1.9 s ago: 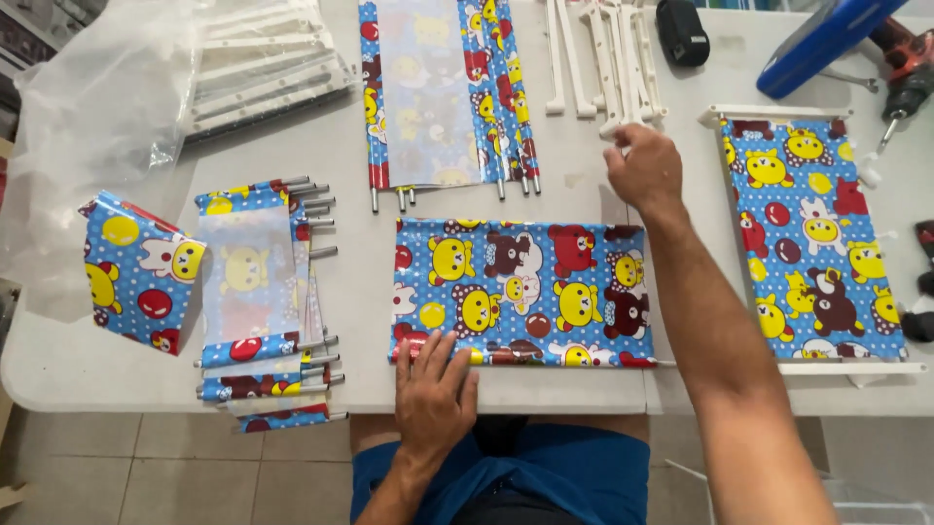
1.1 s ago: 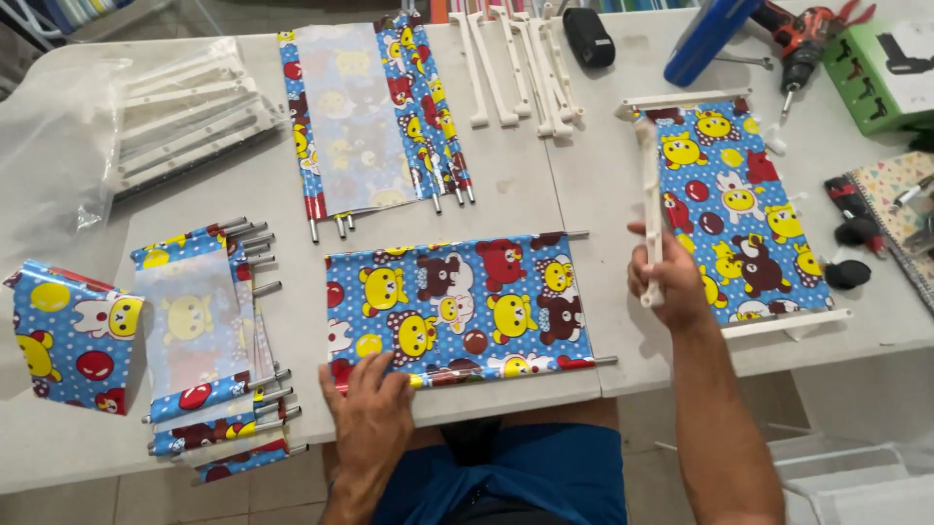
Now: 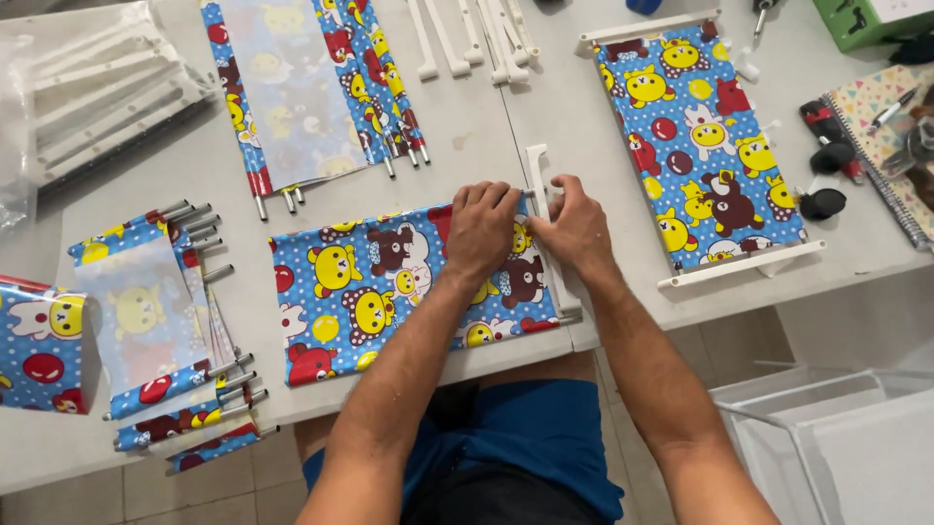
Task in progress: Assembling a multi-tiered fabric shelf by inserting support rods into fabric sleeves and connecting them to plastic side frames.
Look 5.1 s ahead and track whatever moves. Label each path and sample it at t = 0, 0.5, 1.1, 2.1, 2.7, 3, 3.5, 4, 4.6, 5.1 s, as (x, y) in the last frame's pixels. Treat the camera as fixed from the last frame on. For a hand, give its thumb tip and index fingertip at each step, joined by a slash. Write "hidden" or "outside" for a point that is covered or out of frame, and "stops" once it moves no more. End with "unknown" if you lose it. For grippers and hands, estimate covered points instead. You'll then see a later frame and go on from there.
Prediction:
large blue cartoon fabric panel with rods: (413, 289) (412, 292) (414, 284) (416, 289) (405, 263) (403, 266) (398, 279) (399, 277) (402, 271) (481, 169)
white plastic side frame bar: (550, 233) (570, 253) (587, 257) (578, 261) (557, 227) (566, 228) (563, 240) (563, 237) (560, 238) (641, 279)
left hand: (514, 209)/(519, 194) (506, 199)/(513, 200) (523, 188)/(530, 197) (536, 188)/(538, 203) (558, 288)/(559, 290) (559, 303)/(556, 301) (562, 305)/(559, 303) (571, 304)/(563, 298) (565, 309)/(562, 303) (476, 317)/(452, 298)
right hand: (524, 216)/(553, 183) (560, 206)/(558, 170) (575, 204)/(565, 169) (563, 213)/(561, 173) (570, 283)/(580, 248) (590, 272)/(588, 241) (578, 277)/(563, 241) (579, 271)/(560, 236) (565, 282)/(556, 240) (576, 329)/(587, 314)

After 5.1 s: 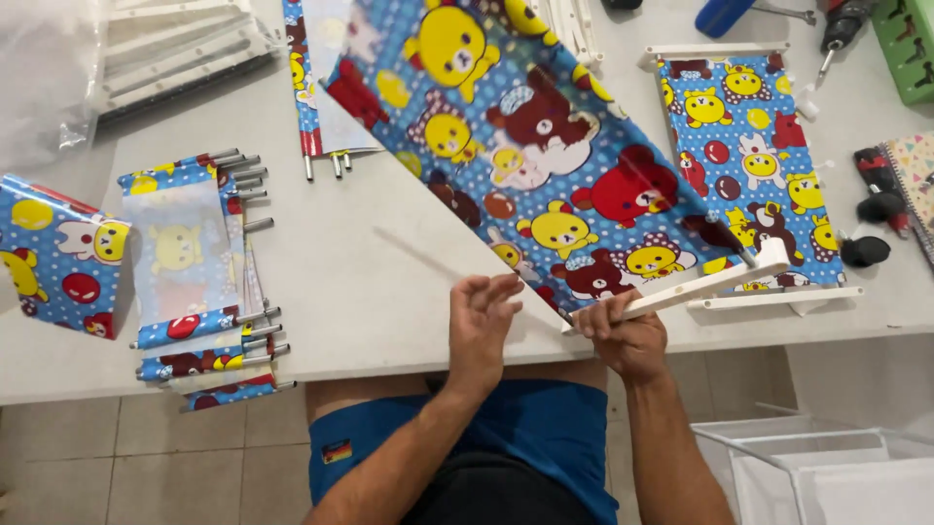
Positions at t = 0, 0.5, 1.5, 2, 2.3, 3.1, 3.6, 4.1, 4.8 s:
large blue cartoon fabric panel with rods: (533, 160) (513, 102) (550, 139) (546, 133) (580, 168) (468, 258) (468, 258) (468, 258) (460, 269)
white plastic side frame bar: (679, 292) (537, 250) (492, 253) (494, 248) (403, 301) (315, 247) stops
white plastic side frame bar: (489, 17) (489, 17) (489, 17) (489, 17) (489, 17) (489, 17) outside (575, 280) (624, 268)
left hand: (510, 303)/(487, 282) (447, 227)/(444, 218) (422, 224)/(424, 214) (420, 217)/(424, 206) (415, 170)/(426, 155) (503, 86)/(507, 51) (473, 33)/(472, 19) (569, 255)/(589, 255) (561, 205)/(558, 199)
right hand: (602, 332)/(617, 319) (627, 260)/(667, 221) (570, 222)/(579, 212) (569, 224)/(579, 213) (524, 307)/(523, 287) (634, 277)/(637, 277) (637, 271)/(640, 278) (585, 295)/(590, 242) (624, 211)/(618, 179)

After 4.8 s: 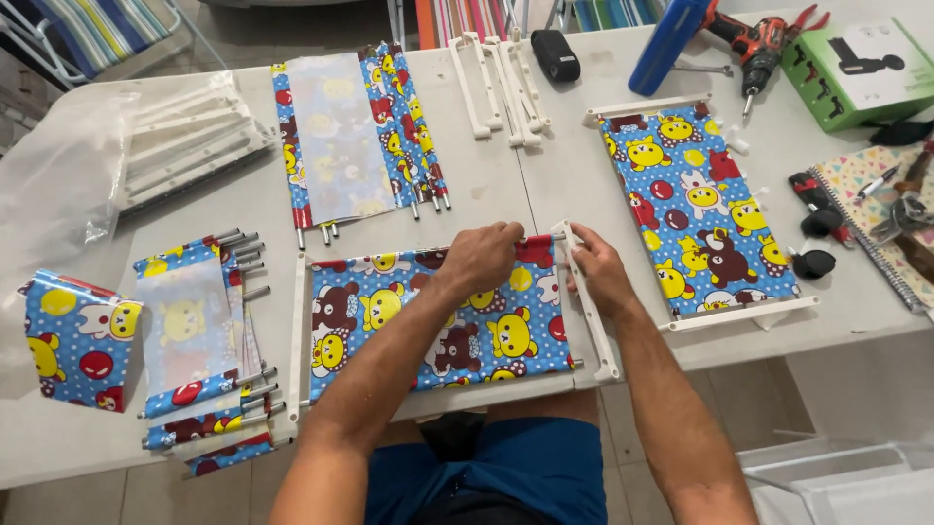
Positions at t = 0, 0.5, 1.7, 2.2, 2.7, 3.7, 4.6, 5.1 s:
large blue cartoon fabric panel with rods: (438, 318) (435, 315) (421, 298) (429, 294) (429, 291) (433, 293) (456, 281) (439, 279)
white plastic side frame bar: (299, 335) (299, 335) (299, 335) (299, 335) (299, 335) (299, 335) (279, 287) (246, 288)
white plastic side frame bar: (587, 302) (579, 306) (564, 279) (577, 279) (575, 282) (574, 281) (621, 264) (616, 244)
left hand: (522, 251)/(519, 246) (525, 245)/(518, 247) (562, 352)/(565, 332) (574, 340)/(580, 334) (577, 340)/(577, 334) (580, 350)/(575, 351) (285, 332)/(310, 305) (254, 337)/(289, 335)
right hand: (577, 251)/(569, 223) (569, 254)/(566, 224) (566, 276)/(587, 243) (586, 317)/(587, 296) (589, 312)/(597, 302) (580, 321)/(588, 309) (648, 295)/(624, 295) (620, 288)/(609, 279)

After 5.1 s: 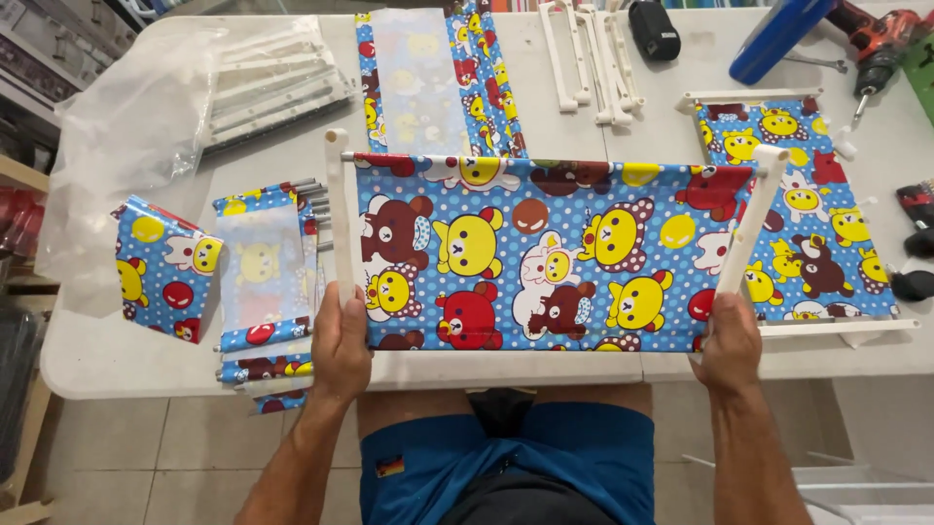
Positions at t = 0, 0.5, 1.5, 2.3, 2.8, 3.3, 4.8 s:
large blue cartoon fabric panel with rods: (540, 255) (521, 282) (522, 330) (846, 211) (813, 206) stops
white plastic side frame bar: (341, 241) (308, 296) (317, 330) (803, 42) (766, 84) (780, 90) (780, 90)
white plastic side frame bar: (744, 241) (746, 257) (723, 340) (920, 373) (860, 321) (837, 337) (837, 337)
large blue cartoon fabric panel with rods: (423, 85) (423, 85) (423, 85) (423, 85) (423, 85) (423, 85) (483, 105)
left hand: (352, 292)/(378, 294) (281, 260)/(263, 200) (274, 282)/(313, 261) (470, 317)/(475, 298) (487, 328)/(491, 319) stops
right hand: (722, 289)/(704, 278) (758, 268)/(770, 212) (821, 250)/(776, 261) (891, 353)/(907, 328) (857, 303)/(856, 280) (863, 336)/(835, 344) (585, 209)/(590, 209)

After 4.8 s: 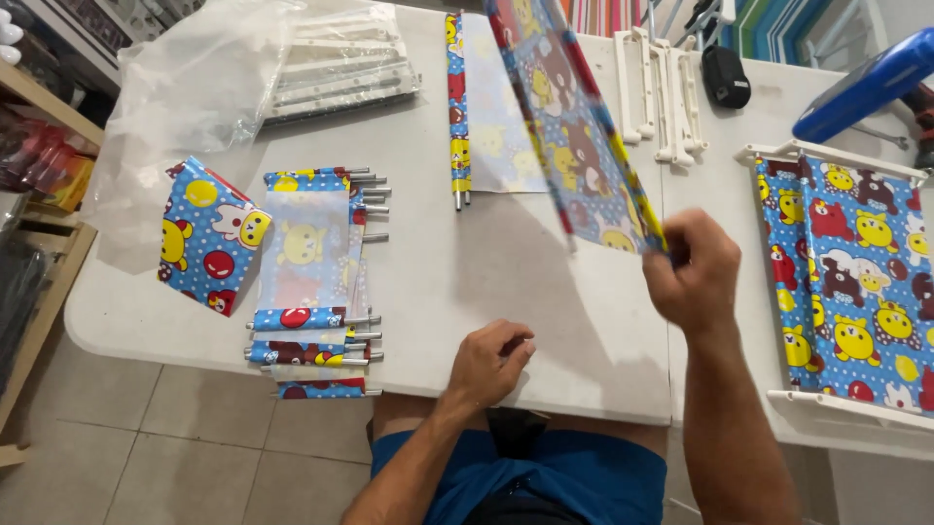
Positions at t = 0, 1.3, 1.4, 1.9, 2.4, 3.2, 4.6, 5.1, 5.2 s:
large blue cartoon fabric panel with rods: (569, 124) (514, 302) (512, 302) (520, 316) (538, 310) (512, 306) (503, 306) stops
white plastic side frame bar: (623, 88) (620, 83) (617, 89) (667, 272) (724, 264) (731, 299) (680, 357) (673, 352) (674, 352)
stack of small fabric panels with rods: (311, 277) (311, 277) (311, 277) (311, 277) (311, 259) (295, 239) stops
left hand: (531, 344)/(532, 337) (559, 382)/(556, 376) (560, 382)/(558, 375) (543, 387)/(543, 373) (370, 303)/(374, 272) (580, 298)/(591, 282) (621, 270)/(620, 269) stops
right hand: (653, 245)/(659, 246) (617, 135)/(628, 124) (629, 137)/(638, 117) (725, 322)/(709, 315) (743, 326)/(746, 312) (713, 348)/(743, 306) (679, 304)/(680, 269) stops

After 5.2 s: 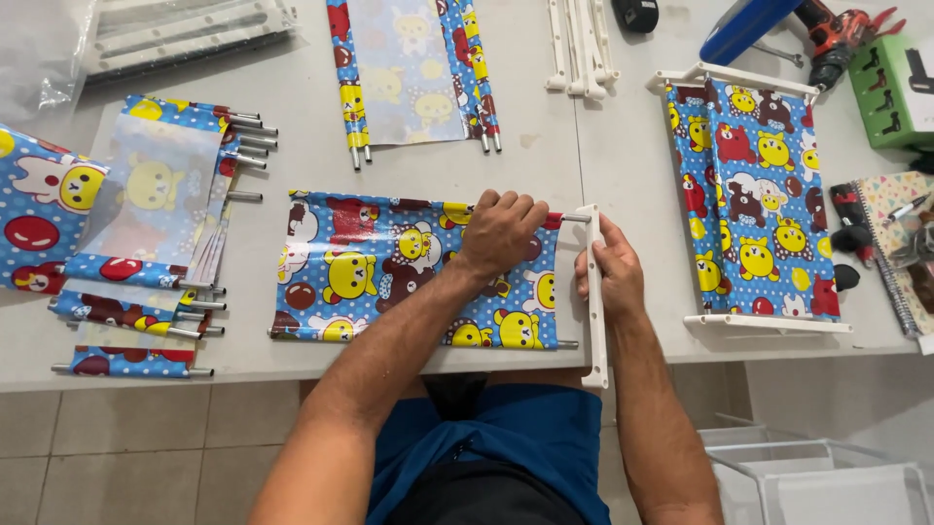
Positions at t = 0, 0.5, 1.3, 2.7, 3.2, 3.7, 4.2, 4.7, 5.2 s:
large blue cartoon fabric panel with rods: (419, 270) (419, 273) (423, 263) (420, 269) (426, 256) (429, 283) (565, 149) (570, 157) (560, 154)
white plastic side frame bar: (595, 296) (588, 299) (585, 270) (587, 267) (595, 258) (595, 284) (522, 272) (495, 270) (494, 269)
left hand: (546, 218)/(541, 215) (542, 224)/(541, 217) (574, 300)/(568, 303) (590, 335)/(586, 312) (591, 331)/(584, 319) (531, 363)/(537, 349) (444, 269)/(432, 268) (421, 246)/(419, 243) (421, 250)/(421, 242)
right hand: (597, 242)/(594, 210) (585, 249)/(591, 210) (577, 261)/(610, 212) (597, 296)/(599, 268) (592, 292)/(603, 260) (590, 335)/(606, 287) (602, 252)/(667, 208) (590, 242)/(598, 240) (589, 241)/(594, 239)

